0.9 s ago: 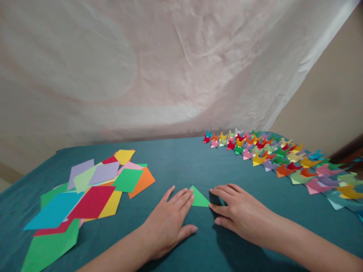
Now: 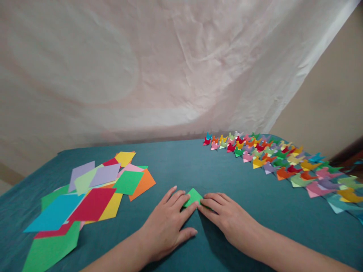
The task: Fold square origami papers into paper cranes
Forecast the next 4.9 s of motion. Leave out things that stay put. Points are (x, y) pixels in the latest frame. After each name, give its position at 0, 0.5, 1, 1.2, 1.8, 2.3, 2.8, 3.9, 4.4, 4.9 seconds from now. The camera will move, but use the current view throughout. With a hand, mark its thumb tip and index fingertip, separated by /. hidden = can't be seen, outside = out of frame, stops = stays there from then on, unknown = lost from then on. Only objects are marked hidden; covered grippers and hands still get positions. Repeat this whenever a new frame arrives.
green origami paper: (195, 199) (194, 200) (192, 201) (193, 201) (193, 200) (195, 199) (201, 198) (198, 191) (198, 191) (195, 187)
left hand: (198, 233)/(200, 204) (199, 236)/(200, 209) (189, 224)/(185, 211) (185, 225)/(179, 213) (175, 220)/(177, 213) (191, 210)/(195, 183) (190, 201)/(198, 188) (190, 199)/(193, 201) (187, 198)/(192, 199) (190, 198)/(191, 199)
right hand: (209, 218)/(196, 209) (207, 218)/(197, 210) (207, 218)/(197, 211) (208, 218)/(198, 211) (221, 212)/(213, 218) (203, 191)/(195, 187) (204, 192)/(198, 183) (213, 187)/(203, 186) (211, 187)/(201, 188) (209, 192)/(202, 194)

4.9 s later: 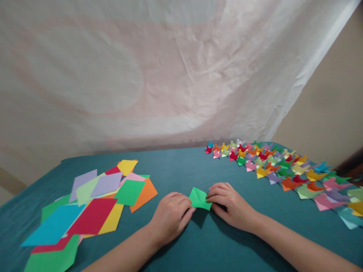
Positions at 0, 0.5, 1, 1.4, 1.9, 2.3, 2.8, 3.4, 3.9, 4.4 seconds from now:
left hand: (194, 210)/(195, 212) (191, 205)/(192, 207) (207, 232)/(208, 201) stops
right hand: (214, 204)/(206, 206) (208, 197)/(212, 204) (207, 195)/(211, 199) (208, 199)/(202, 194) (208, 204)/(199, 200) (207, 203)/(200, 200) (208, 203)/(200, 200) (208, 204)/(200, 200) (206, 208)/(199, 204) (207, 213)/(199, 205)

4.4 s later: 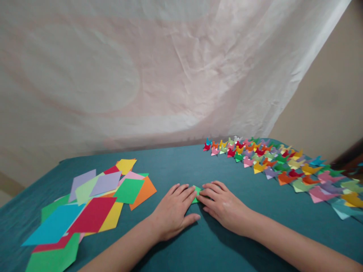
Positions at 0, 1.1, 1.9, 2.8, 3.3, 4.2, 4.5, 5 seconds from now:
left hand: (201, 220)/(201, 194) (201, 219)/(201, 194) (200, 218)/(201, 194) (200, 220)/(204, 202) (200, 217)/(202, 205) (188, 221)/(184, 215) (187, 222)/(183, 217) (183, 219)/(184, 216)
right hand: (204, 208)/(197, 201) (207, 214)/(200, 205) (214, 205)/(216, 202) (211, 202)/(201, 199) (211, 203)/(202, 199) (210, 204)/(203, 201) (216, 202)/(211, 200) (218, 200)/(215, 199)

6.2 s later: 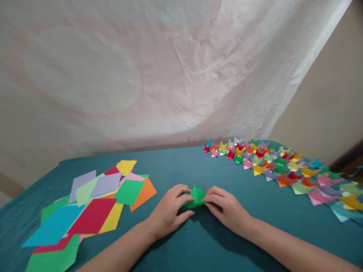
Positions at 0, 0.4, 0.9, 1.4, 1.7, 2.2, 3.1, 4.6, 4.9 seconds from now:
left hand: (192, 213)/(197, 202) (194, 216)/(195, 195) (197, 225)/(199, 204) (193, 214)/(199, 210) (194, 217)/(200, 210) (193, 213)/(201, 208) (207, 231)/(209, 202) unknown
right hand: (208, 203)/(201, 204) (213, 202)/(205, 203) (215, 199)/(209, 198) (215, 202)/(207, 201) (213, 204)/(204, 204) (211, 207)/(204, 207) (207, 191)/(207, 195) (208, 194)/(203, 188) (207, 194)/(203, 190)

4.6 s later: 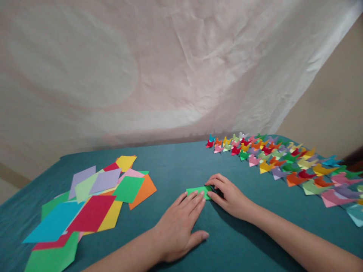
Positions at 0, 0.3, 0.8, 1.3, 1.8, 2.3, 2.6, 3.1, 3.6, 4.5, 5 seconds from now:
right hand: (211, 193)/(205, 187) (209, 193)/(205, 189) (207, 189)/(206, 189) (206, 187)/(206, 190) (206, 188)/(205, 190) (206, 187)/(205, 189) (207, 188)/(206, 189) (206, 187)/(206, 188) (211, 205)/(200, 202) (211, 208)/(200, 202) (220, 202)/(212, 203)

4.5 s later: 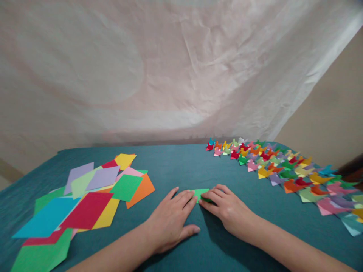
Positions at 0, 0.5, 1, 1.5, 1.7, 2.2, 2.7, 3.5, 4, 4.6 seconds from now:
left hand: (202, 231)/(201, 200) (202, 233)/(201, 201) (202, 233)/(203, 203) (201, 227)/(201, 204) (198, 222)/(196, 207) (193, 218)/(189, 208) (192, 209)/(191, 210) (190, 206)/(192, 187) (186, 198)/(193, 193) (186, 196)/(191, 190)
right hand: (209, 210)/(198, 204) (218, 204)/(210, 205) (210, 204)/(202, 201) (209, 205)/(203, 202) (209, 204)/(203, 202) (214, 204)/(210, 202) (218, 201)/(212, 204) (203, 203)/(196, 188) (204, 196)/(197, 192) (204, 197)/(197, 193)

